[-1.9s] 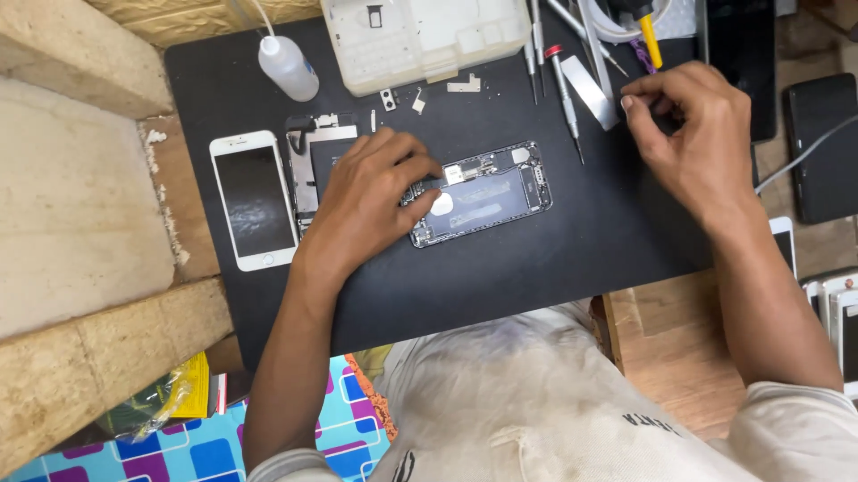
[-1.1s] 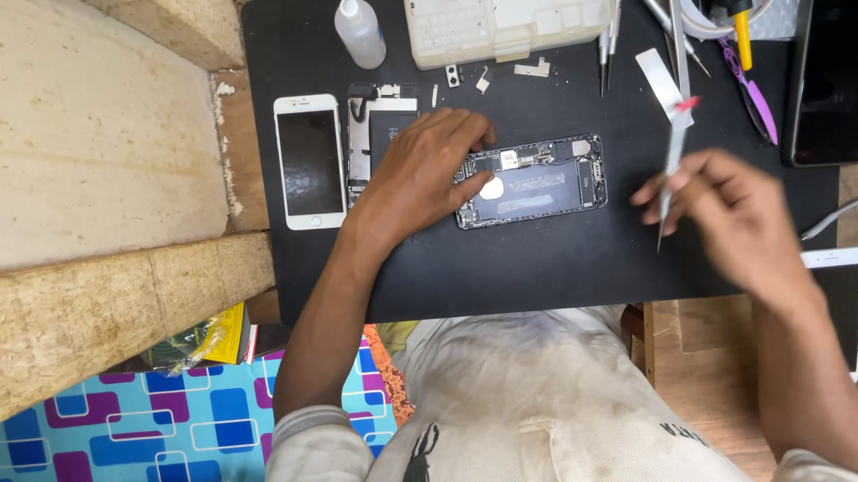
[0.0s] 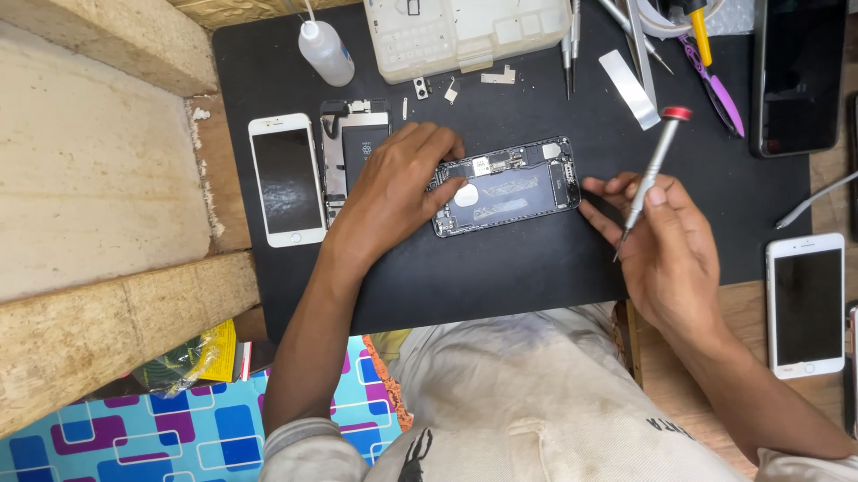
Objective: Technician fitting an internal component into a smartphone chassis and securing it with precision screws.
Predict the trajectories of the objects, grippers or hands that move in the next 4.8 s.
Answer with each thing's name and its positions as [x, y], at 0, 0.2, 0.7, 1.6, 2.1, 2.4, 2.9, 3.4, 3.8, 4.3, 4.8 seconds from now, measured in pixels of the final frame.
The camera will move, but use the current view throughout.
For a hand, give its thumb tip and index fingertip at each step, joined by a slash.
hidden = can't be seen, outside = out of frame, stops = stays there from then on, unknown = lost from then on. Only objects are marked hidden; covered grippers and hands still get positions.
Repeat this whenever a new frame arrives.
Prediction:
open smartphone chassis: [504, 187] [505, 183] [510, 175] [513, 163] stops
red-capped precision screwdriver: [648, 181] [663, 177] [647, 157] [544, 247] [539, 251] [536, 249] [535, 250] [536, 252] stops
right hand: [657, 193]/[628, 192] [672, 187]/[640, 192] [657, 165]/[633, 168] [520, 241]/[520, 238] [522, 243]/[515, 243] [522, 245]/[512, 242] [521, 247]/[511, 243] [525, 249]/[511, 244] stops

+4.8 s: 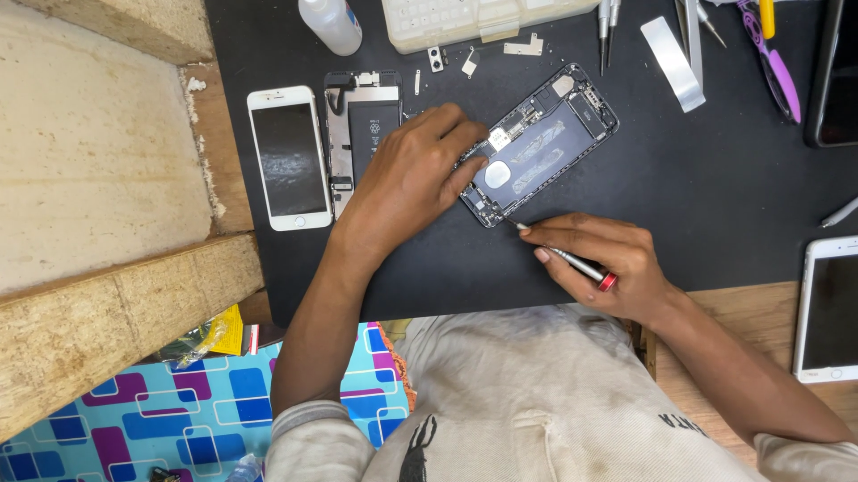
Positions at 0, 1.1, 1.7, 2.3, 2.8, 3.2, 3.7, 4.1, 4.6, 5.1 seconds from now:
open smartphone chassis: [535, 146] [535, 146] [529, 147] [532, 160] [531, 163] [530, 160] [526, 165] [521, 174] stops
red-capped precision screwdriver: [558, 250] [760, 148] [598, 115] [611, 139] [616, 98] [671, 58] [605, 114] [605, 160] [574, 175] [576, 174]
left hand: [476, 161]/[482, 138] [471, 156]/[486, 131] [468, 159]/[482, 131] [472, 162]/[484, 142] [473, 164]/[483, 143] [474, 164]/[483, 139] [474, 167]/[483, 140] [469, 168]/[484, 147] [468, 171]/[483, 149] [481, 179]/[486, 147]
right hand: [541, 245]/[529, 240] [766, 102]/[719, 176] [561, 184]/[612, 122] [560, 182]/[608, 140] [586, 97]/[600, 106] [629, 55]/[605, 58] [572, 120]/[566, 98] [580, 165]/[567, 135] [550, 180]/[541, 147] [553, 180]/[541, 146]

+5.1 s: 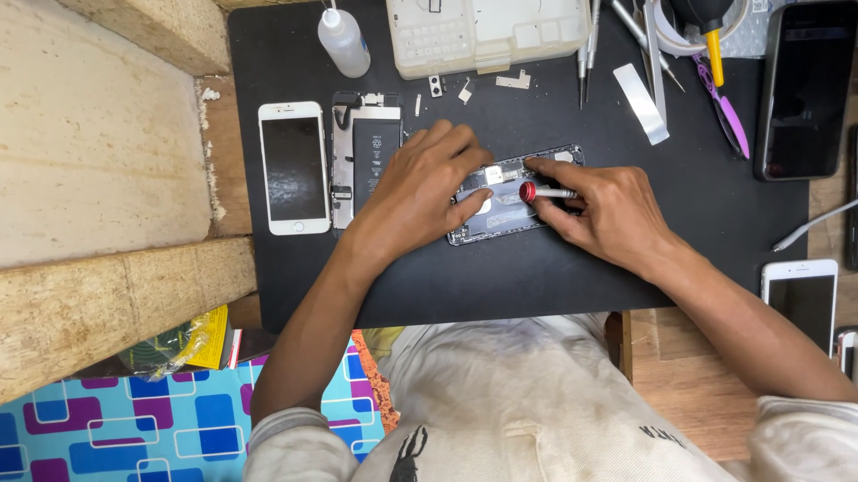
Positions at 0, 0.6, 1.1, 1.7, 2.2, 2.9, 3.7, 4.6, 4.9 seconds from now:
red-capped precision screwdriver: [564, 193] [566, 191] [566, 196] [541, 224] [541, 223] [544, 221] [540, 225] [549, 206] [547, 208]
left hand: [480, 193]/[486, 165] [483, 181]/[486, 164] [481, 184]/[485, 165] [485, 181]/[488, 163] [483, 182]/[486, 165] [486, 183]/[490, 167] [494, 183]/[500, 176] [501, 216]/[498, 173] [508, 231]/[490, 179]
right hand: [544, 197]/[534, 167] [551, 192]/[531, 168] [541, 197]/[528, 172] [523, 206]/[511, 183] [523, 209]/[511, 182] [523, 209]/[511, 185] [521, 211]/[511, 186] [525, 199]/[520, 176] [526, 197]/[521, 176]

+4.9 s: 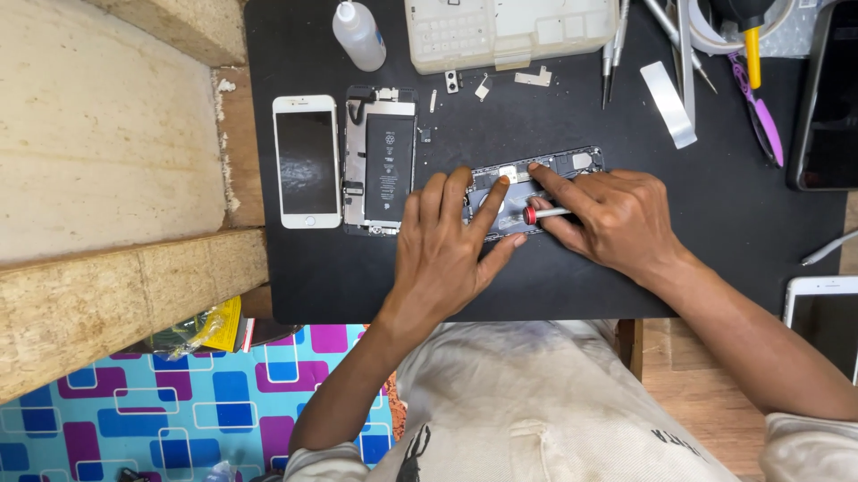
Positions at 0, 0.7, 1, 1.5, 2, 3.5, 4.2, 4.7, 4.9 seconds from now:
red-capped precision screwdriver: [563, 212] [566, 201] [619, 174] [674, 153] [664, 122] [646, 20] [632, 46] stops
green-capped precision screwdriver: [619, 36] [619, 36] [619, 36] [619, 36] [619, 36] [619, 36] [619, 36] [619, 22] [618, 18]
left hand: [522, 234]/[505, 180] [539, 243]/[505, 179] [550, 248]/[505, 176] [538, 232]/[513, 177] [533, 230]/[510, 177] stops
right hand: [542, 199]/[537, 177] [545, 195]/[537, 172] [599, 179]/[598, 136] [666, 149]/[669, 129] [587, 193]/[600, 154] [649, 32]/[658, 44] outside/[646, 3] outside/[640, 1] outside/[636, 4]

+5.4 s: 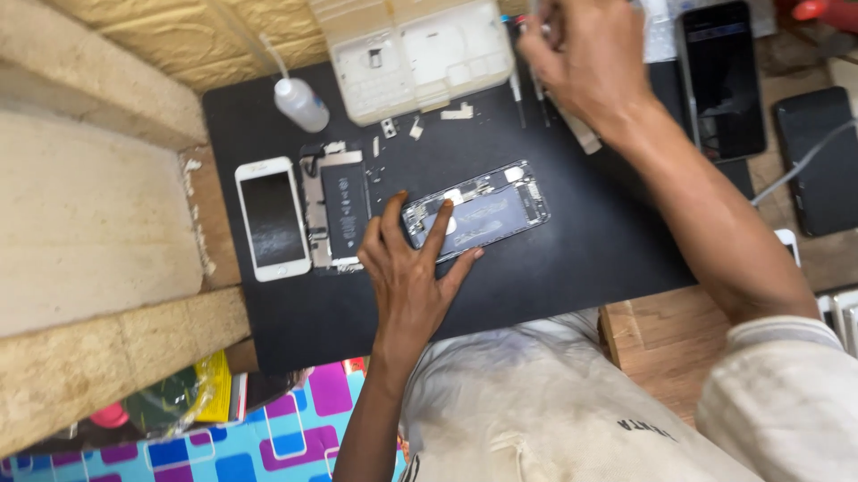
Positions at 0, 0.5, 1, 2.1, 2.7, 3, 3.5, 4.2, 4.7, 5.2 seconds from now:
green-capped precision screwdriver: [539, 24] [498, 199] [497, 217] [494, 214] [485, 220] [483, 222] [487, 221] [498, 217] [507, 211] [514, 210]
left hand: [484, 250]/[453, 203] [482, 252]/[450, 207] [480, 253]/[449, 206] [469, 247]/[440, 201] [445, 284]/[414, 249] [452, 284]/[416, 245] [446, 285]/[419, 251] [478, 251]/[443, 199] [483, 250]/[447, 196] [489, 253]/[457, 191]
right hand: [536, 22]/[543, 26] [490, 221]/[485, 187] [488, 254]/[475, 192] [480, 252]/[470, 187] [476, 240]/[457, 187] [474, 241]/[455, 189] [473, 245]/[463, 202] [478, 245]/[468, 200] [484, 242]/[479, 191] [490, 240]/[481, 185]

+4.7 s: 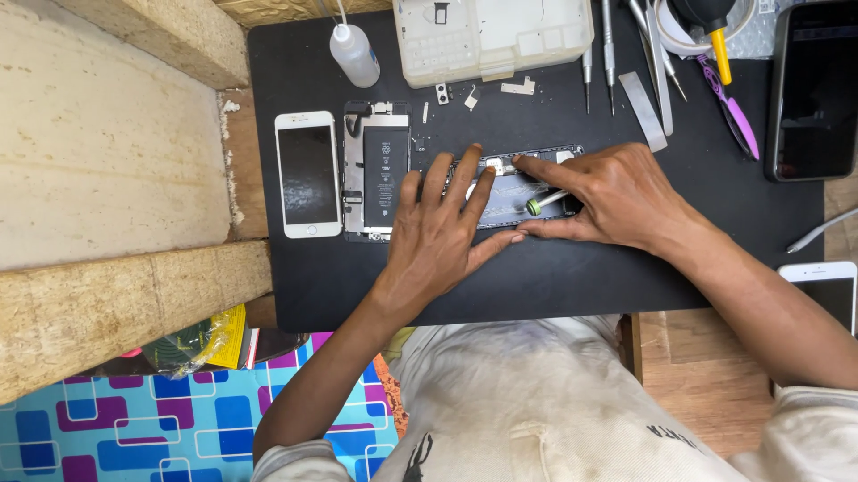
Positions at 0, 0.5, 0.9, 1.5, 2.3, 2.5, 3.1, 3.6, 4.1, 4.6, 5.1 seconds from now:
green-capped precision screwdriver: [560, 195] [566, 196] [573, 199] [577, 201] [603, 175] [681, 49] [618, 65] [613, 65] [619, 66] stops
left hand: [521, 233]/[489, 171] [527, 237]/[501, 167] [523, 234]/[502, 165] [521, 227]/[499, 166] [516, 217]/[496, 167] [519, 217]/[499, 165] [530, 207]/[504, 168] [541, 218]/[518, 160] stops
right hand: [523, 226]/[524, 171] [529, 223]/[528, 165] [532, 223]/[538, 167] [536, 220]/[540, 172] [565, 205]/[567, 149] [668, 63]/[654, 49] [596, 67]/[684, 8] [591, 67]/[675, 7] [602, 62]/[689, 9] stops

